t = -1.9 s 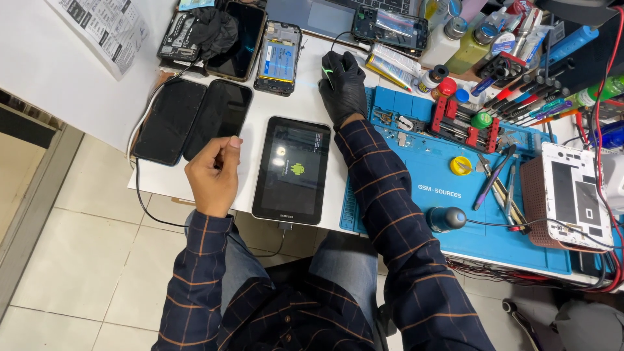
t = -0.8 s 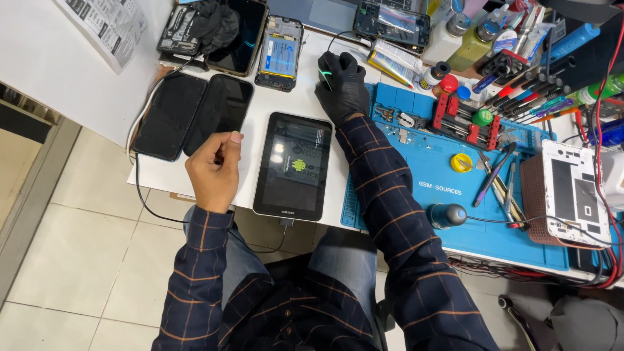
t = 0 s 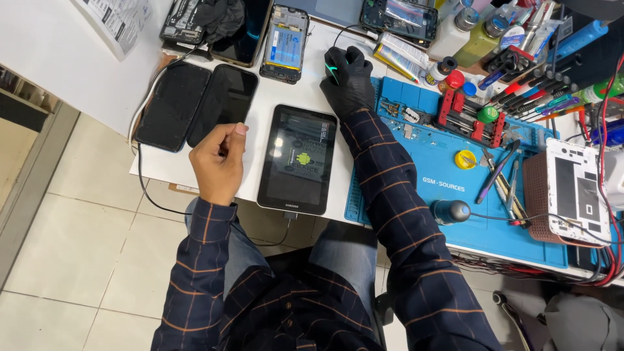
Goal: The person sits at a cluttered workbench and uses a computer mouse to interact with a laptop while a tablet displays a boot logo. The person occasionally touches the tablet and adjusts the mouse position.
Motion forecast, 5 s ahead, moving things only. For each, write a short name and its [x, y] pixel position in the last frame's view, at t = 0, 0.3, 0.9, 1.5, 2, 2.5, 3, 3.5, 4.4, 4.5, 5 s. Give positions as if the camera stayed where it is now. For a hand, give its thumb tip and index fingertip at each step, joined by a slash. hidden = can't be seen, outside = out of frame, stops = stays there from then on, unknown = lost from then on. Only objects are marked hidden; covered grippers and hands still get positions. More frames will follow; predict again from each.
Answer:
right hand: [331, 81]/[329, 52] [330, 83]/[331, 52] [328, 80]/[339, 45] [326, 80]/[336, 46] [328, 79]/[336, 45] [324, 77]/[326, 43] [326, 77]/[324, 44] [325, 76]/[324, 45] [334, 69]/[343, 35] [334, 70]/[339, 39] [326, 79]/[326, 47]

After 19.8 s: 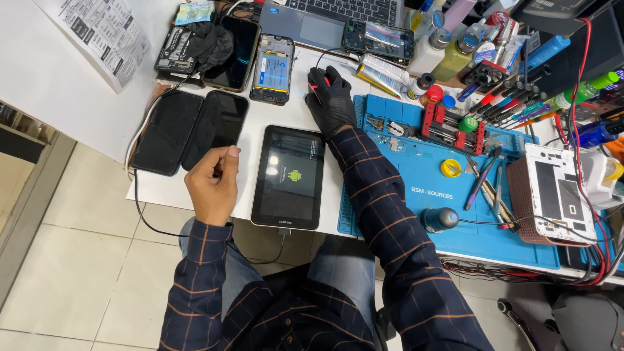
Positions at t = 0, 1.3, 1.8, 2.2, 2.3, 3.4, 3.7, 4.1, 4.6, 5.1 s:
black wired mouse with LED lights: [322, 88] [328, 86] [363, 71] [379, 66] [380, 67] [366, 67] [328, 84] stops
right hand: [310, 101]/[312, 71] [315, 94]/[332, 55] [350, 74]/[383, 55] [364, 71]/[398, 56] [365, 72]/[400, 56] [353, 70]/[383, 55] [315, 94]/[327, 57] [320, 94]/[323, 70] [323, 97]/[320, 76] [321, 100]/[325, 67]

